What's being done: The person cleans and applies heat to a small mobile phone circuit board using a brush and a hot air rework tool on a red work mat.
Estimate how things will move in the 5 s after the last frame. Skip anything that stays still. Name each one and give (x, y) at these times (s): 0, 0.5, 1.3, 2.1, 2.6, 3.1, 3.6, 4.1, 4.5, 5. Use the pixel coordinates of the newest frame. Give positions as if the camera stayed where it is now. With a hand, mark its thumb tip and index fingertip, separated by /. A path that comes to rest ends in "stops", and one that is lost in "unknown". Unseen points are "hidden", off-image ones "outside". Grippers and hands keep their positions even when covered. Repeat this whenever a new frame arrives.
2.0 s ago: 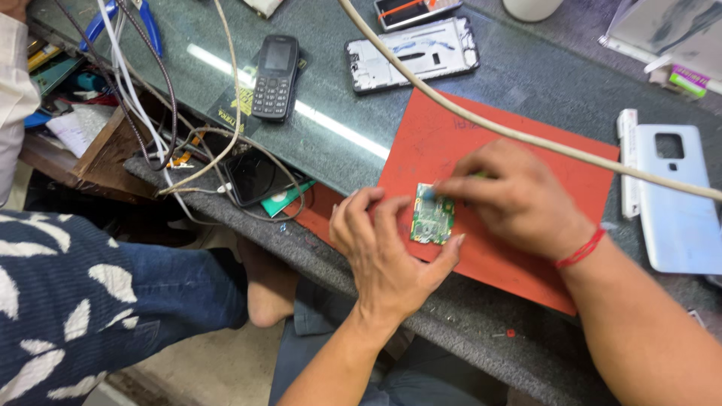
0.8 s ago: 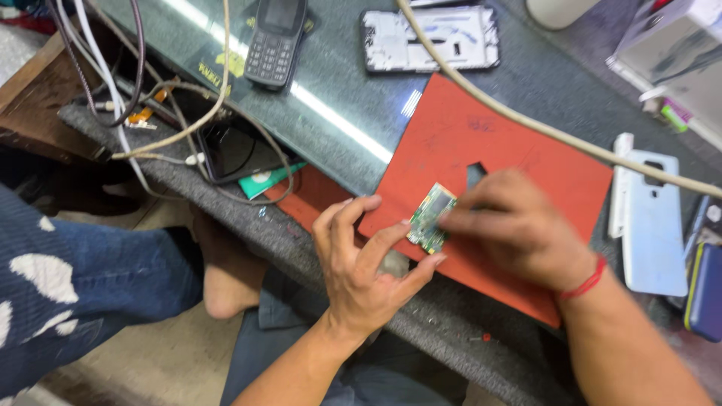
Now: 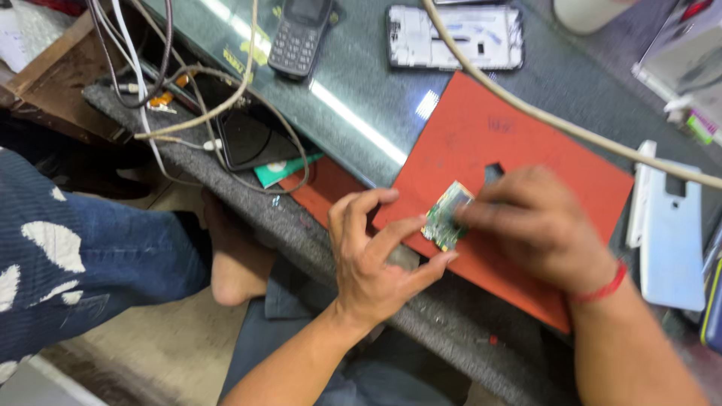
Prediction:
small green circuit board: (448, 215) (449, 218) (442, 224) (440, 231) (438, 235) (442, 228) (442, 226) (441, 219) (437, 219) (429, 204)
blue and green toothbrush: (501, 208) (507, 190) (492, 191) (466, 199) (456, 206) (482, 190) (490, 185) (503, 190) (467, 231) (513, 186)
left hand: (447, 256)/(420, 221) (444, 258)/(417, 223) (450, 257)/(413, 219) (446, 257)/(405, 216) (446, 256)/(402, 213) (446, 257)/(404, 217) (446, 256)/(403, 219) (443, 256)/(405, 221) (435, 258)/(411, 218) (436, 239)/(399, 194)
right hand: (489, 222)/(461, 212) (508, 204)/(475, 189) (491, 207)/(455, 202) (468, 223)/(440, 212) (467, 246)/(433, 225) (484, 206)/(456, 203) (488, 211)/(458, 198) (501, 203)/(466, 198) (468, 257)/(439, 246) (498, 193)/(481, 183)

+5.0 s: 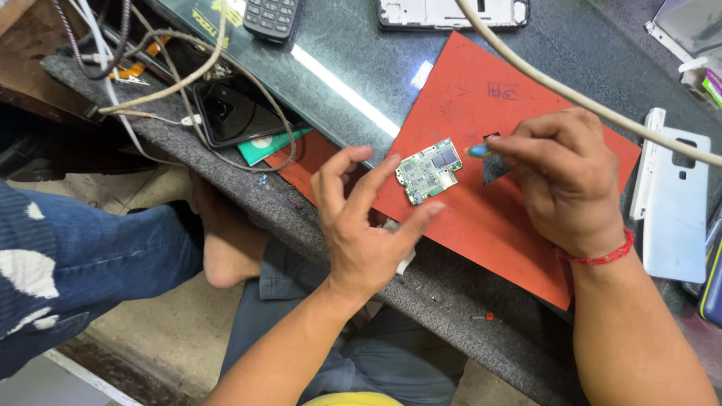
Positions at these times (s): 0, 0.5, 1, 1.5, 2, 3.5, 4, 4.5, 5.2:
small green circuit board: (429, 171) (435, 166) (425, 164) (430, 163) (426, 163) (432, 167) (431, 169) (447, 183) (444, 178)
blue and green toothbrush: (521, 151) (493, 170) (468, 165) (463, 176) (450, 165) (505, 142) (484, 165) (516, 155) (516, 173)
left hand: (436, 208)/(396, 160) (409, 211)/(399, 154) (416, 203)/(395, 152) (418, 203)/(395, 151) (417, 203)/(394, 151) (421, 204)/(398, 156) (428, 202)/(402, 153) (429, 214)/(422, 163) (429, 207)/(424, 153)
right hand: (504, 159)/(486, 148) (481, 190)/(455, 178) (466, 179)/(432, 173) (458, 188)/(422, 183) (448, 183)/(416, 173) (503, 152)/(470, 138) (471, 180)/(447, 166) (506, 164)/(484, 151) (514, 183)/(477, 171)

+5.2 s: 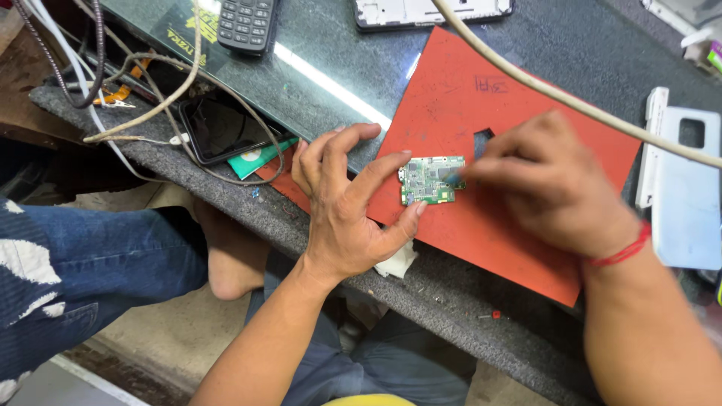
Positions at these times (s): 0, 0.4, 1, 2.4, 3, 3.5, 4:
blue and green toothbrush: (503, 168) (480, 165) (511, 136) (485, 147) (484, 163) (486, 146) (466, 158)
right hand: (503, 177)/(463, 171) (465, 182)/(434, 170) (512, 137)/(503, 128) (485, 181)/(451, 155) (496, 198)/(452, 177) (491, 174)/(449, 148) (497, 197)/(439, 169)

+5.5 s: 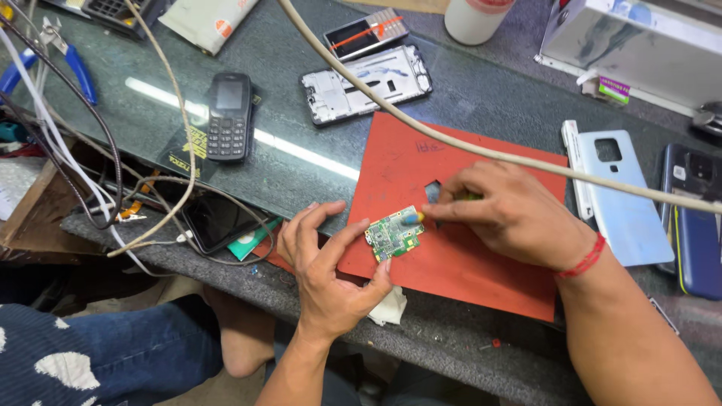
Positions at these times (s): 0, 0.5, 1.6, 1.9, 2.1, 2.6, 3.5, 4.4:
blue and green toothbrush: (457, 202) (438, 221) (465, 205) (461, 204) (454, 204) (437, 220) (428, 214) (455, 175)
right hand: (469, 217)/(427, 210) (458, 245)/(416, 238) (474, 222)/(437, 208) (479, 229)/(428, 214) (468, 217)/(427, 211) (448, 239)/(412, 231) (443, 239)/(401, 227) (459, 180)/(437, 166)

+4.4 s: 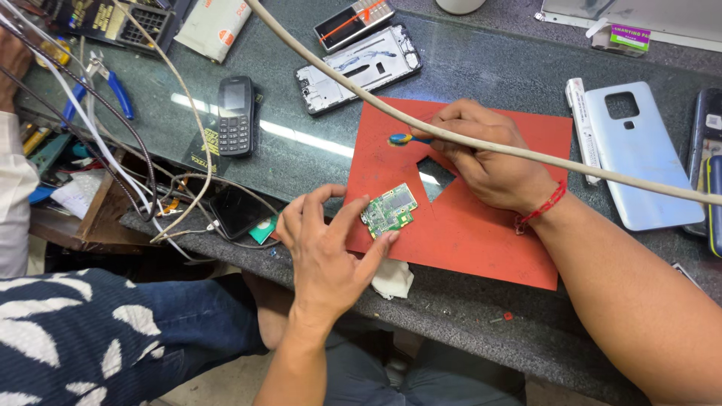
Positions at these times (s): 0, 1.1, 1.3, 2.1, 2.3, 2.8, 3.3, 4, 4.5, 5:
blue and green toothbrush: (440, 141) (443, 141) (437, 140) (435, 194) (428, 194) (429, 192) (423, 196) (433, 200) (424, 197) (428, 196)
left hand: (393, 238)/(365, 201) (394, 245)/(356, 196) (408, 244)/(362, 219) (399, 236)/(356, 216) (402, 237)/(359, 225) stops
right hand: (445, 145)/(420, 134) (443, 139)/(414, 132) (433, 143)/(415, 133) (452, 214)/(410, 194) (435, 217)/(403, 196) (429, 217)/(395, 197) (417, 223)/(388, 199) (434, 223)/(401, 201) (423, 229)/(392, 200) (441, 222)/(399, 205)

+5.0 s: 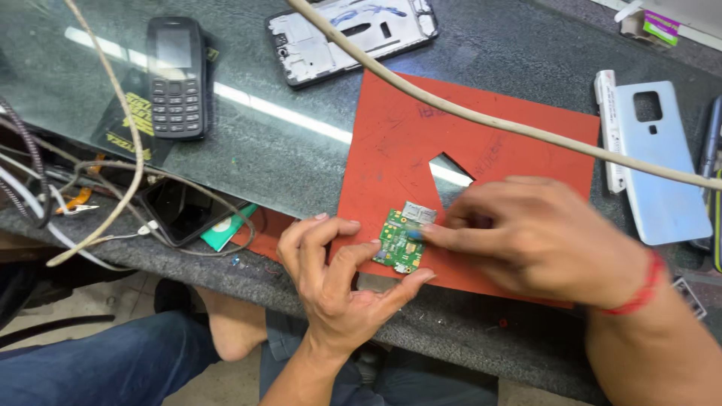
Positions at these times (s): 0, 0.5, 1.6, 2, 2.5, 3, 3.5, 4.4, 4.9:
small green circuit board: (404, 238) (407, 243) (403, 244) (402, 237) (371, 221) (405, 233) (400, 231) (393, 228) (395, 234)
blue and green toothbrush: (466, 228) (457, 208) (466, 182) (474, 158) (486, 168) (478, 169) (465, 187) (466, 176) (462, 177)
left hand: (423, 272)/(372, 252) (424, 273)/(376, 251) (424, 277)/(370, 253) (379, 255)/(365, 247) (373, 265)/(326, 194) (386, 266)/(371, 222) (387, 261)/(363, 223) (388, 260)/(352, 215) (396, 266)/(357, 229)
right hand: (476, 259)/(430, 236) (465, 227)/(414, 214) (466, 204)/(430, 181) (468, 164)/(447, 144) (481, 173)/(460, 155) (476, 166)/(451, 158) (462, 183)/(438, 177) (430, 235)/(409, 192) (430, 238)/(407, 195)

